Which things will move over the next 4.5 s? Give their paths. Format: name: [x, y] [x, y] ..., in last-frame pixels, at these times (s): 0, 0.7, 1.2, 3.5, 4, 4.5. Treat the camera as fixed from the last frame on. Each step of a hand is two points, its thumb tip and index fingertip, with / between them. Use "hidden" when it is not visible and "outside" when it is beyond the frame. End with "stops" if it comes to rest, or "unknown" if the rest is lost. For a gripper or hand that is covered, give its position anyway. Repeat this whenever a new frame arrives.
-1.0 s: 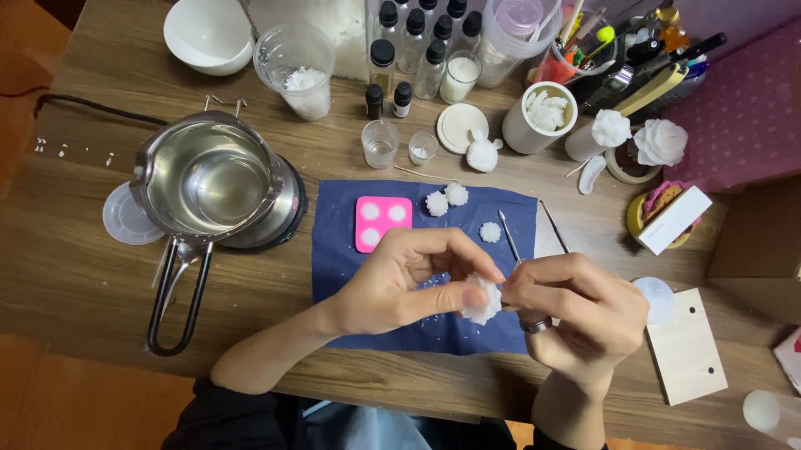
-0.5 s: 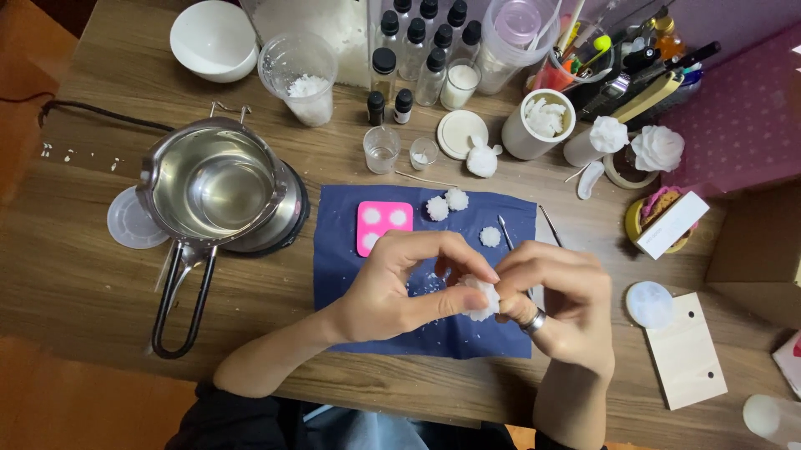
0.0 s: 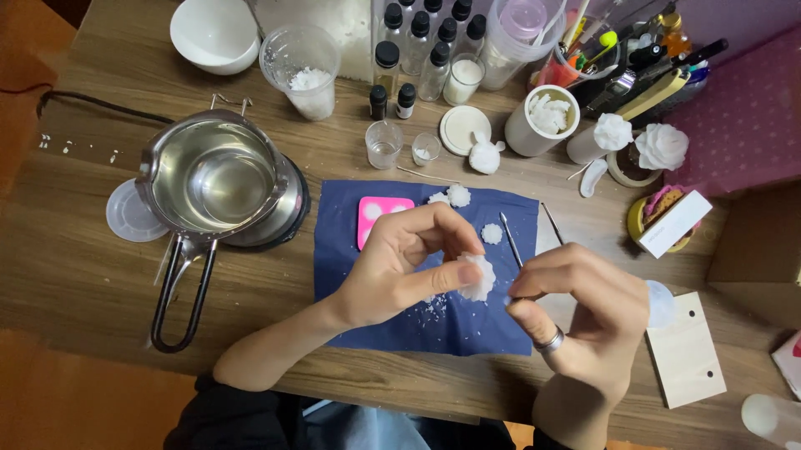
white wax flower: [477, 278] [484, 284] [484, 287] [503, 272] [516, 292] [537, 282]
left hand: [479, 273]/[476, 253] [487, 278]/[495, 264] [488, 280]/[495, 268] unknown
right hand: [511, 301]/[516, 299] [539, 290]/[513, 284] [547, 302]/[514, 283] [476, 300]/[486, 303] [491, 315]/[495, 319] [522, 302]/[520, 305]

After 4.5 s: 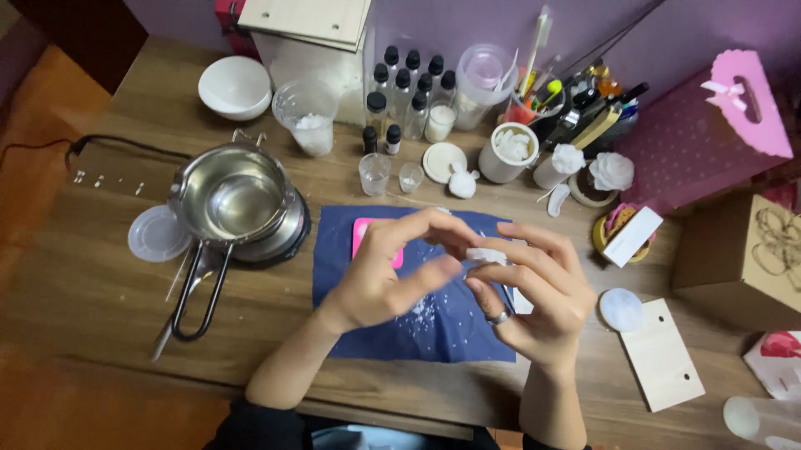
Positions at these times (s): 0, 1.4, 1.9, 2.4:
white wax flower: [486, 256] [464, 256] [462, 258] [465, 270]
flat metal cutter blade: hidden [514, 261] [516, 266] [535, 268]
left hand: [461, 261]/[475, 243] [459, 258]/[464, 242] [458, 259]/[462, 241] [461, 278]/[457, 255]
right hand: [474, 272]/[475, 278] [504, 291]/[511, 276] [501, 293]/[509, 282] [510, 293]/[523, 286]

